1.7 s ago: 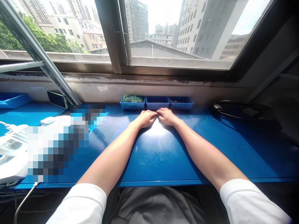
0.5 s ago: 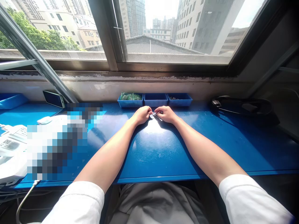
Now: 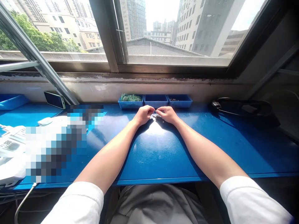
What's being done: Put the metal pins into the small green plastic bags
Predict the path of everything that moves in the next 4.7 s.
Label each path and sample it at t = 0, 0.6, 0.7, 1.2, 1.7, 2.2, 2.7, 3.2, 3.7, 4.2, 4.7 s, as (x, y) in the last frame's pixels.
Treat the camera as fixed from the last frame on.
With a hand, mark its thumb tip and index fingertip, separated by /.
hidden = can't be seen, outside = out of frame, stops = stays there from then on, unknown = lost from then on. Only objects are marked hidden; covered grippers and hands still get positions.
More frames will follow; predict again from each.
metal pin: (156, 111) (154, 110) (155, 110) (163, 101) hidden hidden hidden hidden hidden hidden hidden
left hand: (153, 112)/(155, 112) (152, 110)/(154, 111) (153, 110)/(154, 111) (148, 108)/(149, 103) (151, 113)/(153, 113) (155, 116)/(156, 115) (155, 117)/(155, 117) (155, 111)/(156, 112) stops
right hand: (157, 112)/(155, 113) (155, 110)/(155, 110) (156, 111)/(156, 110) (163, 105)/(162, 100) (162, 108)/(163, 100) (159, 117)/(158, 117) (158, 117)/(158, 116) (157, 112)/(158, 114) (159, 110)/(159, 112) stops

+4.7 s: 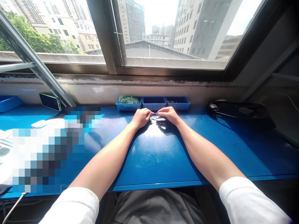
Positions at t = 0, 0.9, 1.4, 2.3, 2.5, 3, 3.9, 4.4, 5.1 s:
metal pin: hidden hidden hidden (154, 112) (153, 112) (161, 101) hidden hidden hidden
left hand: (153, 113)/(153, 115) (151, 114)/(149, 115) (149, 115)/(148, 117) (152, 112)/(153, 112) (151, 112)/(152, 113) (149, 111)/(150, 104) (153, 120)/(154, 119) (151, 114)/(152, 116) (153, 113)/(153, 113)
right hand: (158, 114)/(157, 114) (171, 107)/(169, 100) (159, 115)/(156, 113) (156, 113)/(155, 115) (156, 112)/(154, 111) (164, 108)/(162, 105) (165, 109)/(165, 106) (155, 116)/(155, 117) (156, 113)/(156, 114)

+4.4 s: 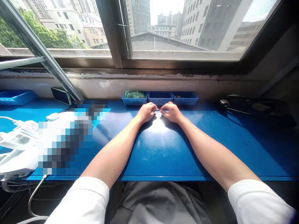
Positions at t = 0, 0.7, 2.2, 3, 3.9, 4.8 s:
metal pin: hidden hidden (161, 111) (160, 108) (160, 108) (176, 91)
left hand: (156, 109)/(158, 110) (158, 107)/(159, 108) (157, 112)/(160, 112) (159, 111)/(160, 111) (159, 108)/(160, 108) (152, 109)/(150, 106)
right hand: (161, 111)/(161, 112) (162, 107)/(161, 109) (164, 112)/(164, 113) (160, 108)/(161, 104) (160, 107)/(160, 107) (176, 100)/(176, 91)

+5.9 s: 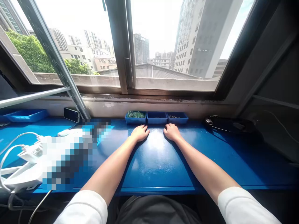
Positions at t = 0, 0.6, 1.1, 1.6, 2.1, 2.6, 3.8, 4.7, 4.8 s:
blue plastic bin: (136, 119) (136, 119) (136, 119) (136, 119) (136, 119) (135, 124) (160, 127) (161, 125) (161, 123)
pile of small green plastic bags: (136, 114) (136, 114) (136, 114) (136, 114) (136, 114) (138, 121) (159, 128) (160, 136) (160, 136)
left hand: (149, 131)/(147, 127) (147, 135)/(146, 130) (147, 134)/(146, 130) (146, 131)/(144, 126) (143, 129)/(139, 117) (140, 128)/(136, 126) (148, 132)/(147, 131) (148, 130)/(147, 130) (148, 128)/(147, 126)
right hand: (165, 128)/(165, 127) (171, 133)/(171, 129) (170, 132)/(171, 130) (168, 131)/(170, 130) (165, 132)/(166, 132) (165, 132)/(165, 133) (171, 131)/(172, 129) unknown

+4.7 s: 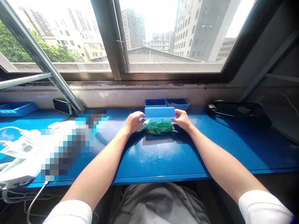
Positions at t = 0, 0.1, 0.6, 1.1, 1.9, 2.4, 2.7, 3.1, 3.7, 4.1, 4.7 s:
blue plastic bin: (160, 113) (159, 111) (155, 102) (128, 105) (132, 106) stops
blue plastic bin: (156, 103) (156, 103) (156, 103) (156, 103) (156, 103) (156, 103) (158, 103) (161, 100) (160, 105) (156, 108) (154, 109)
bunch of metal pins: hidden hidden hidden hidden hidden hidden hidden (162, 103) (168, 110) (161, 116) (158, 123)
left hand: (145, 119)/(145, 119) (145, 117)/(145, 115) (145, 112)/(144, 109) (123, 112)/(120, 111) (130, 108)/(121, 103) (142, 108)/(142, 104) (152, 109)/(154, 108) (154, 106)/(156, 106) (144, 116)/(144, 114) (148, 116)/(146, 120) (142, 114)/(139, 116)

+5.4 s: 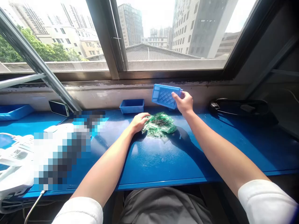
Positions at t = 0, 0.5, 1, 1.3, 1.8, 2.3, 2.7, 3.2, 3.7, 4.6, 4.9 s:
blue plastic bin: (166, 96) (157, 103) (154, 102) (155, 104) stops
left hand: (146, 118)/(150, 116) (137, 115)/(136, 105) (138, 118)/(137, 106) (137, 118)/(137, 106) (138, 117)/(135, 106) (144, 115)/(144, 109) (153, 122)/(153, 117) (158, 122)/(155, 116) (157, 123)/(155, 116) (156, 125)/(155, 113) (153, 122)/(153, 112)
right hand: (172, 93)/(178, 93) (158, 92)/(164, 93) (160, 103)/(160, 97) (160, 104)/(162, 103) (160, 107)/(163, 106) (160, 113)/(160, 110) (160, 121)/(160, 116) (158, 125)/(159, 113) (161, 120)/(160, 111) (159, 124)/(158, 115) (158, 122)/(157, 116)

